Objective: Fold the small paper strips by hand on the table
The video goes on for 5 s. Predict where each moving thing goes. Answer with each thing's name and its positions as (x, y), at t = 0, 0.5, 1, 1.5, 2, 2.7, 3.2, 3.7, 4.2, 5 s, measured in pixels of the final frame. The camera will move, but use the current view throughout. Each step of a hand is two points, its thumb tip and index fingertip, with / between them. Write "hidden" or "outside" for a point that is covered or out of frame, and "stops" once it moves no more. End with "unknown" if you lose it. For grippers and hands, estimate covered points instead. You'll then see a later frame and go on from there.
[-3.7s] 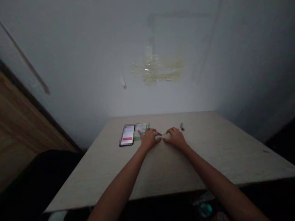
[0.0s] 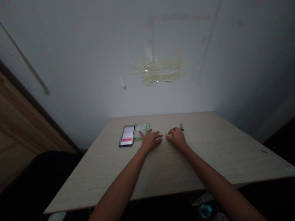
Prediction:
right hand: (167, 136)/(169, 134) (166, 139)/(169, 134) (166, 138)/(168, 133) (167, 137)/(166, 136) (169, 133)/(168, 133) (168, 136)/(165, 134) (166, 138)/(162, 137) stops

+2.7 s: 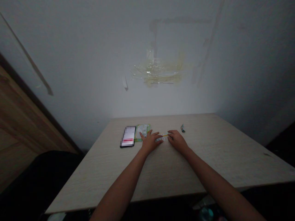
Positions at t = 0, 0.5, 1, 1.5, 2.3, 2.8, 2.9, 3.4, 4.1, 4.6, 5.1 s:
right hand: (169, 137)/(166, 135) (167, 139)/(163, 138) (166, 139)/(162, 138) (165, 141)/(162, 138) (164, 141)/(163, 139) (164, 140)/(163, 139) stops

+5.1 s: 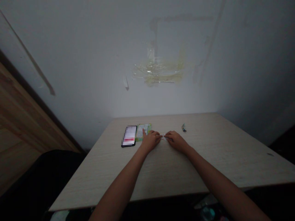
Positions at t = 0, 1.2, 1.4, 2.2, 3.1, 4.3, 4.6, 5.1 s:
left hand: (161, 139)/(164, 137) (161, 140)/(163, 139) (161, 140)/(163, 139) (161, 140)/(163, 139) (161, 140)/(163, 140) (163, 145)/(165, 141) (163, 145)/(165, 142) (162, 142)/(164, 141)

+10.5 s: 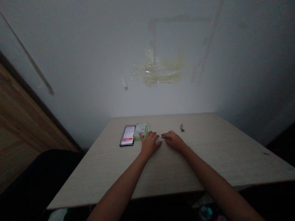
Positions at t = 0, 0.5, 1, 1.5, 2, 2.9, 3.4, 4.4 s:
left hand: (161, 141)/(160, 137) (158, 139)/(159, 137) (155, 137)/(156, 135) (155, 138)/(156, 137) (156, 136)/(156, 137) (162, 141)/(156, 135) (158, 139)/(158, 136) (160, 140)/(161, 138)

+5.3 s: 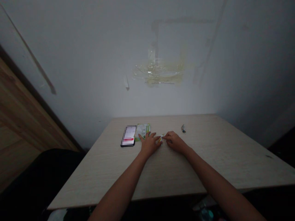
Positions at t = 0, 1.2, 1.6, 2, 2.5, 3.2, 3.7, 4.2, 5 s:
right hand: (168, 141)/(161, 139) (167, 142)/(162, 140) (165, 143)/(161, 141) (165, 142)/(161, 141) (164, 141)/(163, 141) (163, 139)/(163, 140) stops

